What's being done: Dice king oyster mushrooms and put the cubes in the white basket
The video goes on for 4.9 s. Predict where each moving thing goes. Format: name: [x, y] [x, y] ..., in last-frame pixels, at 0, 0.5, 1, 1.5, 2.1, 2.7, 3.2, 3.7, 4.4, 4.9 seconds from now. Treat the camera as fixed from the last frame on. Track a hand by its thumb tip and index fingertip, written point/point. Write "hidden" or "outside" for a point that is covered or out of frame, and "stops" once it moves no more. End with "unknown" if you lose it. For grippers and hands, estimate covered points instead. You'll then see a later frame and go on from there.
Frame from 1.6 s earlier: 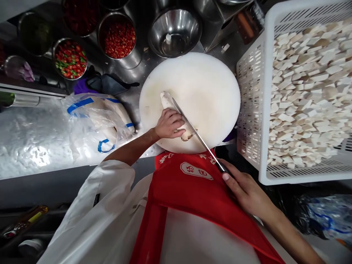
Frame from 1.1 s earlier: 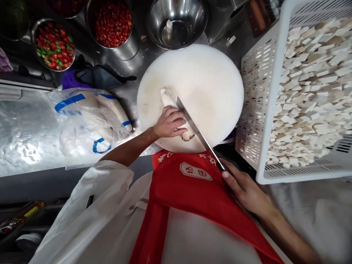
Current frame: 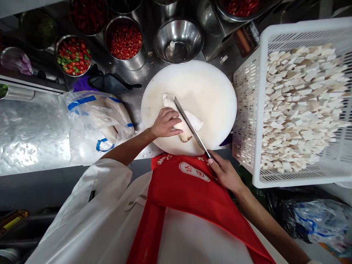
steel cleaver with black handle: [190, 121] [187, 116] [179, 108] [189, 110] [177, 109] [188, 125] [188, 113] [182, 124] [167, 101] [178, 122]

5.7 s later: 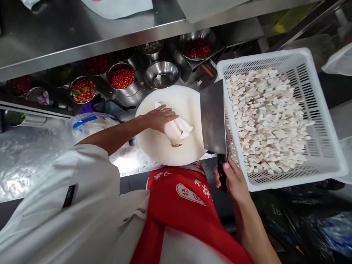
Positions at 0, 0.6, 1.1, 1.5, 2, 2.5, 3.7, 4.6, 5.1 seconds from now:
steel cleaver with black handle: [215, 123] [193, 151] [181, 145] [182, 145] [187, 145] [164, 125] [165, 131] [161, 137] [161, 135]
king oyster mushroom: [172, 126] [159, 133] [161, 128] [161, 129] [164, 138] [160, 130] [157, 131] [159, 139] [159, 139]
left hand: [166, 132]/[175, 119] [154, 138]/[161, 125] [157, 132]/[153, 121] [164, 139]/[167, 124] [162, 151]/[173, 139] [143, 113]/[147, 113] [160, 142]/[162, 136] [163, 154]/[162, 146] [163, 154]/[163, 144]
right hand: [221, 162]/[217, 163] [204, 193]/[202, 178] [170, 182]/[178, 169] [176, 182]/[186, 169] [196, 180]/[196, 168] [183, 147]/[180, 143] [179, 160]/[178, 156] [174, 165]/[175, 160] [173, 169]/[171, 152]

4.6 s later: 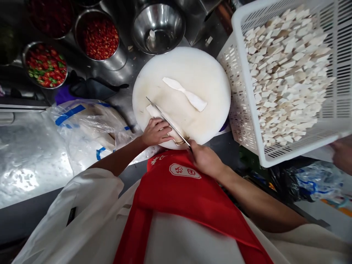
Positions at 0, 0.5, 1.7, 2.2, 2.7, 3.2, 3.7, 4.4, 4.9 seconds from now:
steel cleaver with black handle: [168, 121] [170, 119] [179, 127] [176, 127] [171, 117] [176, 132] [171, 124] [169, 110] [215, 122]
king oyster mushroom: [165, 123] [166, 123] [168, 124] [169, 121] [168, 120] [177, 118] [176, 116] [166, 109] [179, 115]
left hand: [172, 139]/[170, 130] [173, 139]/[171, 128] [172, 137]/[171, 130] [172, 136]/[172, 130] [171, 137]/[170, 129] [170, 136]/[169, 130] [170, 136]/[168, 132] [160, 129]/[167, 127] [180, 122]/[186, 113]
right hand: [188, 150]/[186, 144] [189, 155]/[184, 138] [193, 159]/[195, 159] [187, 154]/[189, 153] [188, 145]/[187, 141] [192, 163]/[191, 161] [183, 153]/[180, 148] [185, 150]/[181, 141] [213, 162]/[214, 142]

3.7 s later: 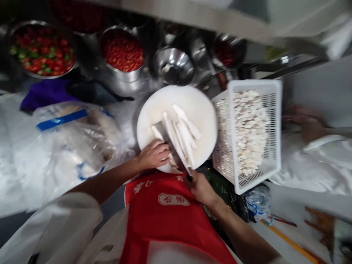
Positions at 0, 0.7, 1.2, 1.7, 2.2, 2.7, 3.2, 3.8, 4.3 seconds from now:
steel cleaver with black handle: [172, 147] [180, 137] [215, 154] [214, 169] [178, 150] [179, 146] [175, 150] [170, 155] [170, 155]
king oyster mushroom: [175, 140] [165, 131] [180, 140] stops
thin hourglass-shaped mushroom slice: [188, 122] [188, 122] [188, 122] [190, 128] [152, 66] [163, 152] [159, 139] stops
left hand: [170, 159]/[168, 155] [158, 150]/[165, 149] [185, 149]/[190, 141] [202, 130]/[196, 126] [165, 80]/[163, 58] [158, 158]/[166, 149] [161, 161]/[159, 157] [164, 163]/[164, 159] [163, 165]/[163, 162]
right hand: [182, 178]/[178, 173] [186, 176]/[182, 166] [210, 190]/[212, 171] [223, 208]/[222, 191] [188, 178]/[183, 166] [187, 178]/[185, 164] [183, 185]/[181, 172] [180, 191]/[178, 178] [182, 194]/[180, 179]

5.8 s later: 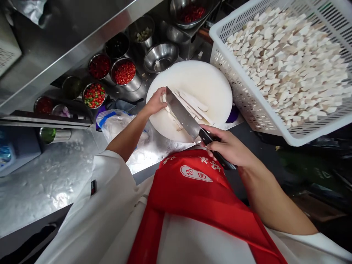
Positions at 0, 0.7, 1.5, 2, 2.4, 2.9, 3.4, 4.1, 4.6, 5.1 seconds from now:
steel cleaver with black handle: [184, 117] [235, 113] [228, 124] [213, 85] [195, 93] [202, 92] [192, 90] [191, 88] [186, 90] [185, 96]
king oyster mushroom: [187, 108] [186, 111] [181, 112] [185, 97] [176, 104] [176, 106] stops
left hand: [165, 104]/[168, 91] [177, 116]/[189, 100] [179, 124]/[191, 107] [195, 111]/[182, 90] [191, 113]/[179, 91] [192, 111]/[176, 93] [191, 112]/[177, 94] [189, 115]/[173, 98] [185, 117]/[169, 101] [183, 119]/[167, 104]
right hand: [209, 148]/[196, 127] [251, 163]/[248, 139] [233, 166]/[234, 147] [227, 113]/[222, 104] [216, 120]/[208, 110] [224, 123]/[221, 115] [211, 112]/[212, 111] [212, 113]/[213, 110] [208, 115]/[209, 113] [207, 119]/[207, 117]

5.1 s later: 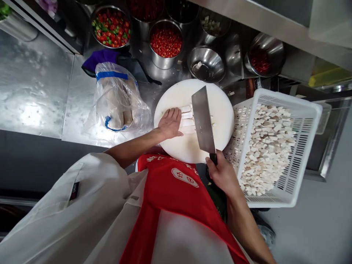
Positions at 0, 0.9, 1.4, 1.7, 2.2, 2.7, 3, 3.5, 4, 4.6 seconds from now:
steel cleaver with black handle: [203, 122] [192, 113] [189, 113] [182, 116] [178, 118] [176, 122] [180, 117] [174, 116] [171, 118] [169, 124]
left hand: [183, 134]/[181, 111] [180, 135]/[177, 111] [178, 135]/[174, 112] [177, 134]/[174, 115] [173, 133]/[172, 129] [171, 133]/[170, 129] [168, 133]/[168, 130] [164, 133]/[165, 131] [161, 133]/[163, 131] [163, 130]/[164, 128]
right hand: [205, 155]/[205, 151] [197, 149]/[196, 142] [195, 149]/[194, 142] [188, 148]/[187, 141] [185, 150]/[185, 143] [183, 154]/[183, 146] [184, 154]/[184, 144] [179, 153]/[179, 143] [176, 154]/[175, 145] [175, 154]/[174, 148]

